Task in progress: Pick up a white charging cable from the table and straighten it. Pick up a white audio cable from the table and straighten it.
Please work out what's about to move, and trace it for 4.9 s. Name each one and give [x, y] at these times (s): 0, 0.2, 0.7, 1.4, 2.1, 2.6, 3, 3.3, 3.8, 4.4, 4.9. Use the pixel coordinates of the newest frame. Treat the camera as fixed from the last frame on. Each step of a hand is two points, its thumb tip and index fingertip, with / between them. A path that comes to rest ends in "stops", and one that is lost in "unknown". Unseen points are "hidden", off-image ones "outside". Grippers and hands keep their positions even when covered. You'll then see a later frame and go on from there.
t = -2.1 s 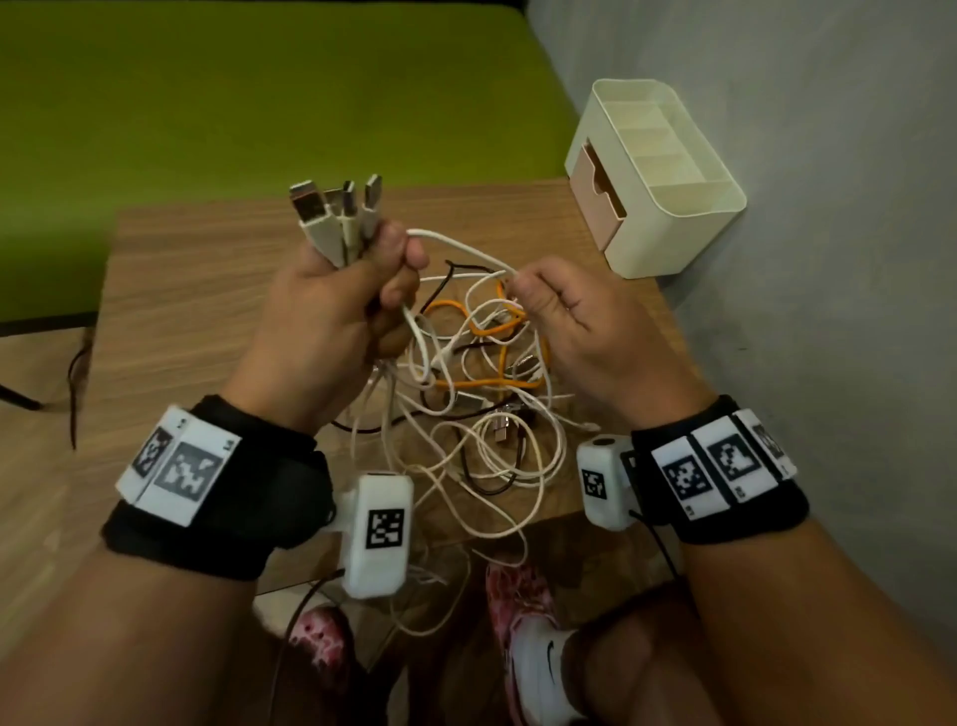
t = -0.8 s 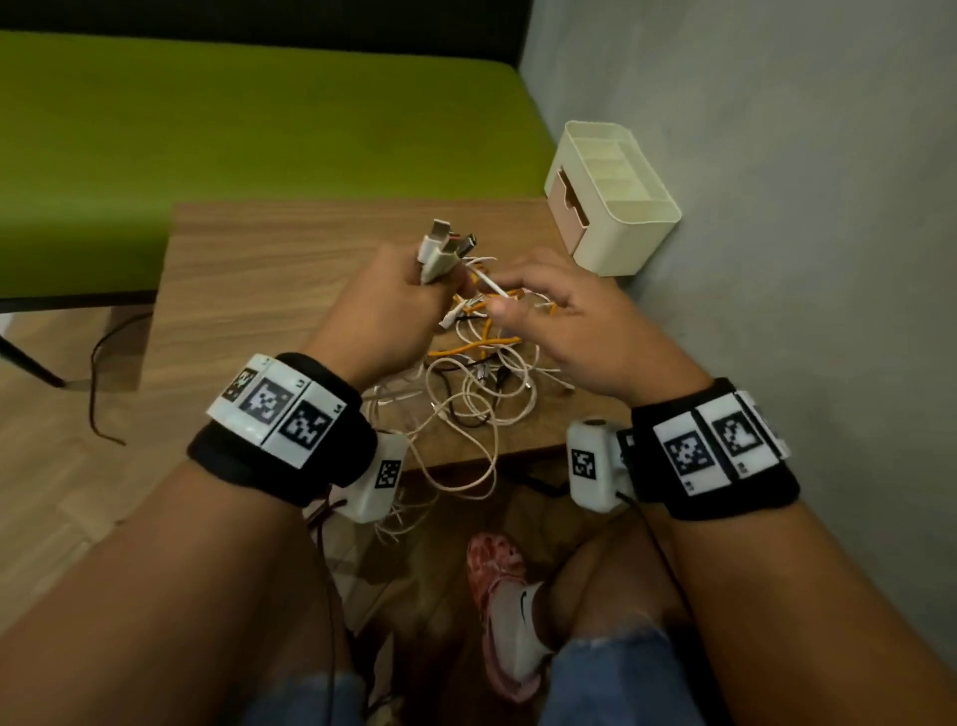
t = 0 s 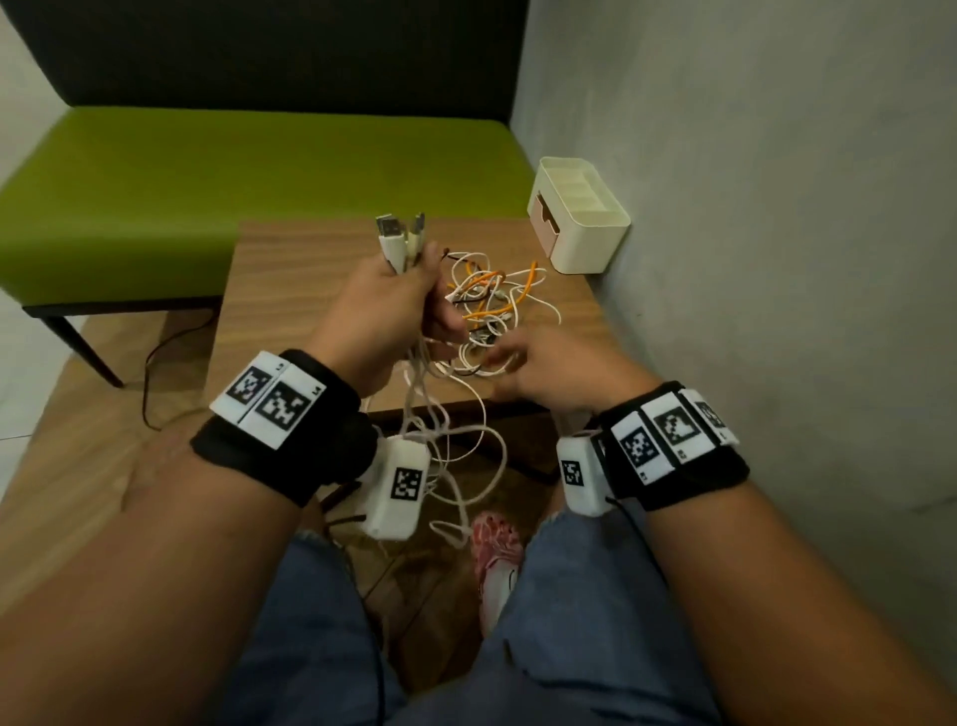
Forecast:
bundle of white cables: [416, 359] [427, 360] [396, 366] [423, 348] [411, 319] [386, 326] [398, 319] [400, 317] [405, 310] [400, 307] [367, 290]
white USB cable: hidden hidden hidden hidden hidden [453, 301] [459, 304] [438, 255] [416, 267] [408, 276] [401, 277]
left hand: [437, 242]/[448, 286] [436, 217]/[448, 266] [433, 308]/[434, 334] [443, 285]/[452, 297] [421, 271]/[429, 283] [391, 266]/[391, 278] [403, 269]/[396, 278] [402, 265]/[400, 273] [411, 254]/[423, 260] [403, 255]/[406, 261] [336, 219]/[353, 232]
right hand: [484, 391]/[475, 362] [422, 434]/[404, 379] [421, 311]/[423, 269] [434, 270]/[432, 254] [437, 264]/[429, 246] [459, 299]/[448, 288] [458, 302]/[452, 300] [435, 254]/[435, 249] [416, 261]/[418, 266] [407, 280]/[408, 277] [413, 280]/[425, 296]

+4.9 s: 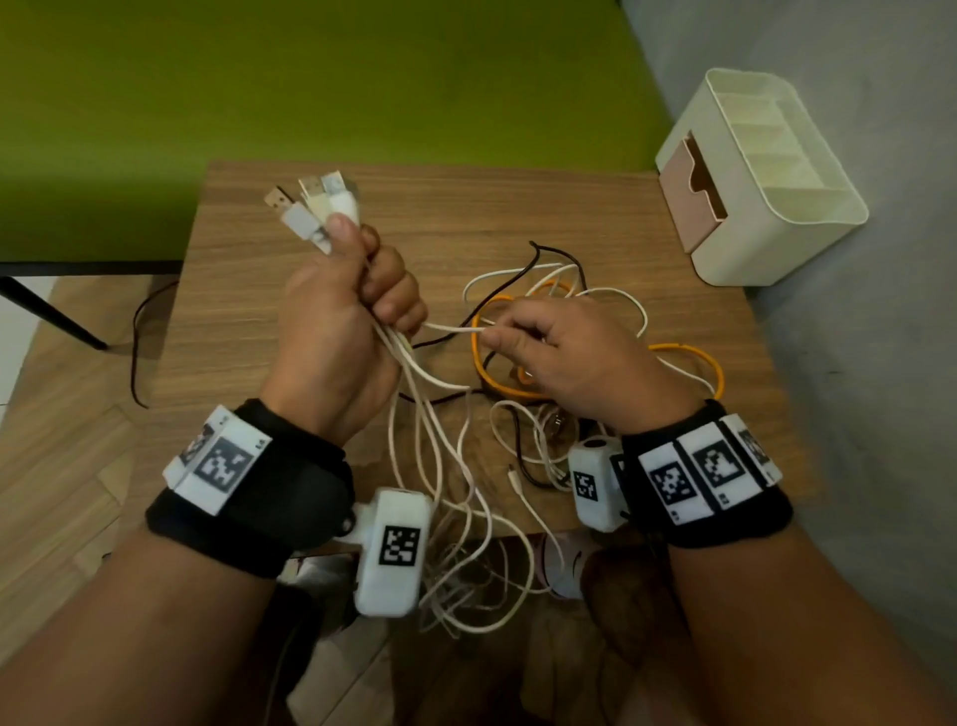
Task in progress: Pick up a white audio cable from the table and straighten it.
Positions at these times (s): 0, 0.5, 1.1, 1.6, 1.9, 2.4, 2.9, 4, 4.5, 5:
bundle of white cables: [401, 359] [435, 409] [411, 391] [400, 409] [417, 412] [414, 395] [400, 405] [409, 397] [372, 397] [388, 414]
white USB cable: [464, 329] [524, 296] [516, 274] [512, 282] [501, 314] [500, 291] [522, 269] [508, 280] [541, 253] [563, 188]
left hand: [344, 214]/[376, 249] [504, 308]/[497, 322] [453, 286]/[448, 308] [456, 298]/[447, 313] [477, 283]/[473, 306] [465, 280]/[465, 307] [464, 304]/[468, 321] [459, 265]/[462, 299] [419, 277]/[425, 304] [499, 284]/[470, 280]
right hand: [483, 327]/[501, 352] [498, 300]/[507, 295] [554, 281]/[554, 300] [537, 293]/[532, 306] [512, 320]/[512, 322] [519, 295]/[544, 328] [547, 258]/[547, 261] [527, 288]/[532, 297] [618, 278]/[612, 295] [608, 259]/[587, 285]

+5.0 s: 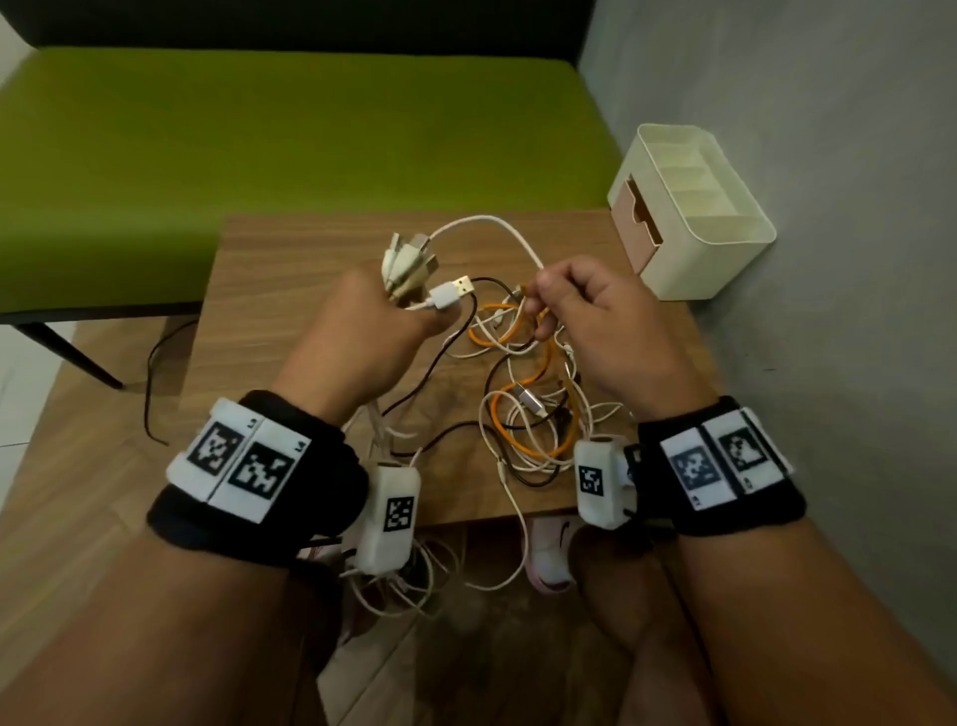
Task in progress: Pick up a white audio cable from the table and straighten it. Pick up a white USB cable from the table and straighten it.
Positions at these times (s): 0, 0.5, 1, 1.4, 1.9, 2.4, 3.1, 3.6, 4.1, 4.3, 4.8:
bundle of white cables: [374, 404] [416, 404] [413, 370] [428, 417] [421, 416] [434, 399] [388, 408] [387, 410] [384, 405] [391, 404] [389, 417]
white USB cable: [501, 223] [498, 329] [519, 263] [521, 300] [524, 277] [525, 261] [463, 286] [463, 281] [462, 279] [464, 277] [459, 313]
orange cable: [531, 374] [531, 374] [531, 374] [531, 374] [531, 374] [533, 373] [482, 314] [484, 322] stops
black cable: [456, 397] [456, 397] [456, 397] [456, 397] [456, 397] [456, 397] [460, 366] [467, 439] stops
left hand: [458, 297]/[437, 296] [486, 267]/[481, 289] [454, 250]/[442, 270] [492, 281]/[491, 298] [470, 304]/[466, 323] [464, 277]/[477, 285] [428, 296]/[432, 308] [426, 293]/[426, 312] [426, 294]/[430, 309] [431, 297]/[433, 313] [442, 318]/[444, 334]
right hand: [540, 274]/[527, 295] [511, 340]/[506, 347] [571, 275]/[560, 302] [537, 291]/[533, 297] [560, 291]/[580, 263] [533, 306]/[574, 269] [486, 356]/[504, 308] [494, 501]/[509, 476] [487, 469]/[484, 459] [483, 390]/[485, 366] [474, 309]/[466, 301]

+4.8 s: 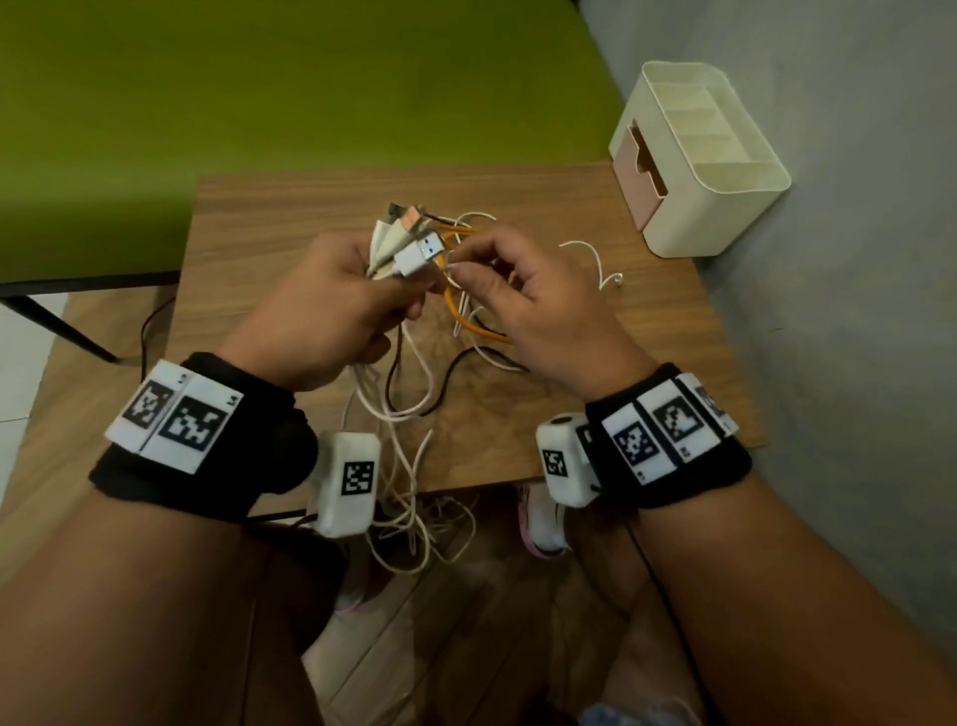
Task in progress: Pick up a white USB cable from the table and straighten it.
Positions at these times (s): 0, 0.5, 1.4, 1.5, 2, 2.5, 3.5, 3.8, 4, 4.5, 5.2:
bundle of white cables: [374, 382] [338, 404] [339, 399] [317, 400] [377, 345] [427, 347] [337, 347] [368, 354] [389, 365] [353, 354] [399, 336]
white USB cable: [446, 269] [452, 234] [468, 246] [458, 246] [499, 255] [481, 273] [438, 235] [434, 276] [491, 224] [481, 187] [473, 215]
orange cable: [467, 292] [468, 328] [501, 322] stops
left hand: [427, 275]/[429, 292] [399, 302]/[408, 315] [441, 311]/[419, 325] [412, 299]/[389, 319] [453, 221]/[449, 266] [477, 195]/[467, 222] [356, 204]/[380, 234] [402, 198]/[418, 208] [463, 237]/[464, 267] [408, 230]/[412, 260] [440, 195]/[444, 234]
right hand: [461, 264]/[453, 256] [482, 230]/[477, 232] [504, 247]/[505, 269] [499, 252]/[503, 272] [519, 258]/[525, 277] [500, 273]/[509, 294] [502, 233]/[500, 245] [465, 266]/[465, 274] [487, 226]/[490, 226] [546, 198]/[536, 209] [488, 232]/[502, 276]

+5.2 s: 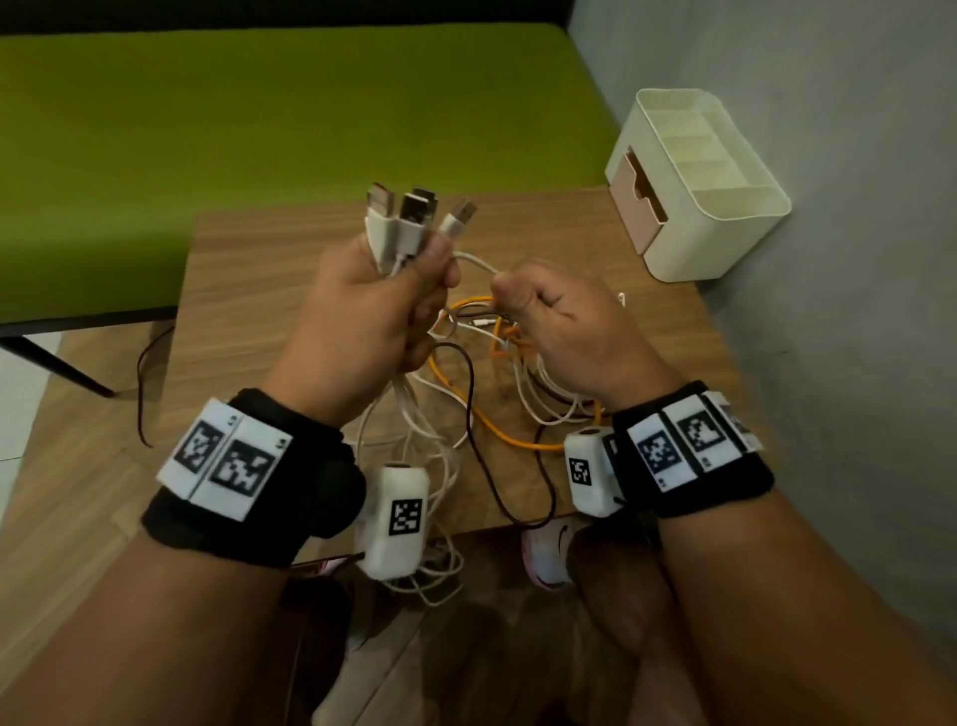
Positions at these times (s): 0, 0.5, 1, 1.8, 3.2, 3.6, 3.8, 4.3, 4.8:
bundle of white cables: [404, 389] [372, 396] [370, 393] [492, 560] outside outside outside [440, 524] [463, 436]
white USB cable: [476, 260] [469, 269] [476, 260] [570, 428] hidden hidden hidden hidden hidden
white cable with silver plug: [549, 386] [549, 386] [549, 386] [549, 386] [549, 386] [549, 386] [549, 386] [549, 386] [559, 362]
left hand: [442, 243]/[447, 284] [410, 264]/[415, 303] [392, 247]/[401, 286] [572, 332]/[585, 411] [534, 623]/outside [485, 591]/[517, 651] [493, 581]/[532, 665] [497, 419]/[468, 441] [480, 293]/[481, 330]
right hand: [491, 276]/[506, 317] [511, 277]/[506, 277] [550, 266]/[554, 266] [591, 440]/[575, 403] [508, 646]/[469, 540] [460, 629]/[431, 519] [468, 605]/[445, 501] [474, 380]/[463, 356] [604, 364]/[592, 365]

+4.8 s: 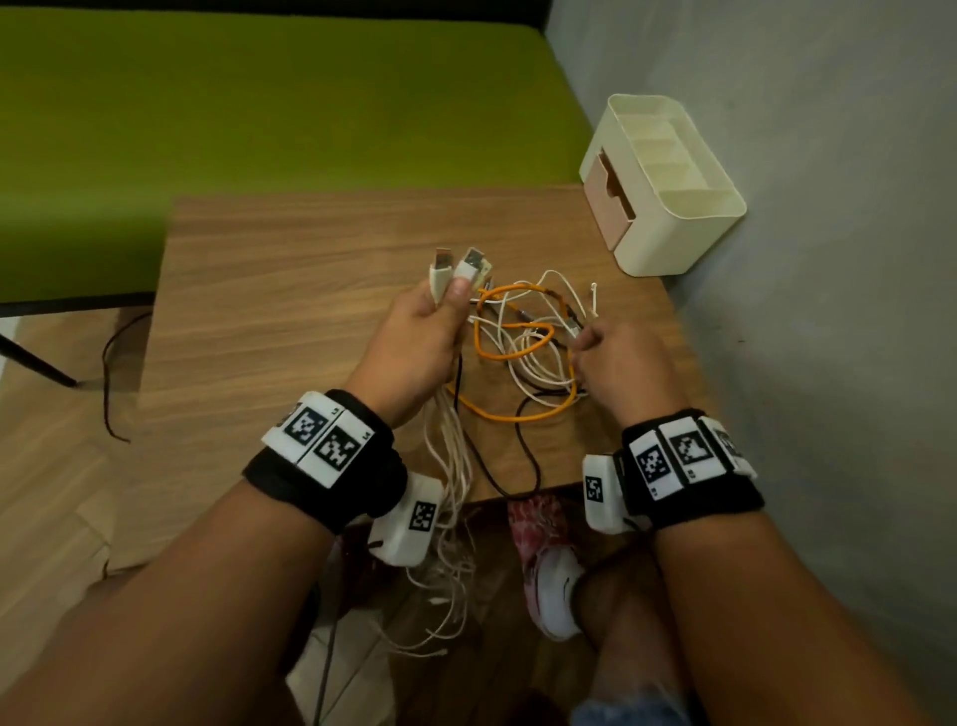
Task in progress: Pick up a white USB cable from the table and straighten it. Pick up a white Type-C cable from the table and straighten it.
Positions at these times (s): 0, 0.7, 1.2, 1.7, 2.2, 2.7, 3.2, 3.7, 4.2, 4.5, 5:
bundle of white cables: [446, 412] [494, 393] [494, 394] [498, 374] [508, 373] [511, 372] [497, 350] [471, 333] [484, 376] [483, 367] [436, 358]
white cable with silver plug: [535, 347] [542, 347] [542, 356] [557, 305] [546, 312] [530, 324] [530, 311] [517, 312] [547, 321] [549, 327] [515, 302]
orange cable: [511, 344] [511, 344] [511, 344] [548, 297] [528, 299] [524, 320] stops
black cable: [501, 442] [501, 442] [501, 442] [567, 347] [556, 372] stops
left hand: [462, 277]/[464, 312] [521, 272]/[517, 314] [507, 280]/[508, 307] [491, 267]/[511, 288] [500, 266]/[513, 286] [523, 264]/[530, 286] [475, 237]/[488, 269] [418, 212]/[453, 249] [545, 300]/[532, 293] [523, 295]/[525, 288] [476, 258]/[458, 262]
right hand: [577, 349]/[565, 350] [570, 320]/[566, 326] [569, 348]/[570, 356] [594, 259]/[604, 246] [547, 275]/[548, 295] [517, 307]/[520, 307] [543, 329]/[539, 313] [519, 321]/[530, 340] [544, 286]/[545, 271] [540, 285]/[545, 288] [558, 288]/[552, 295]

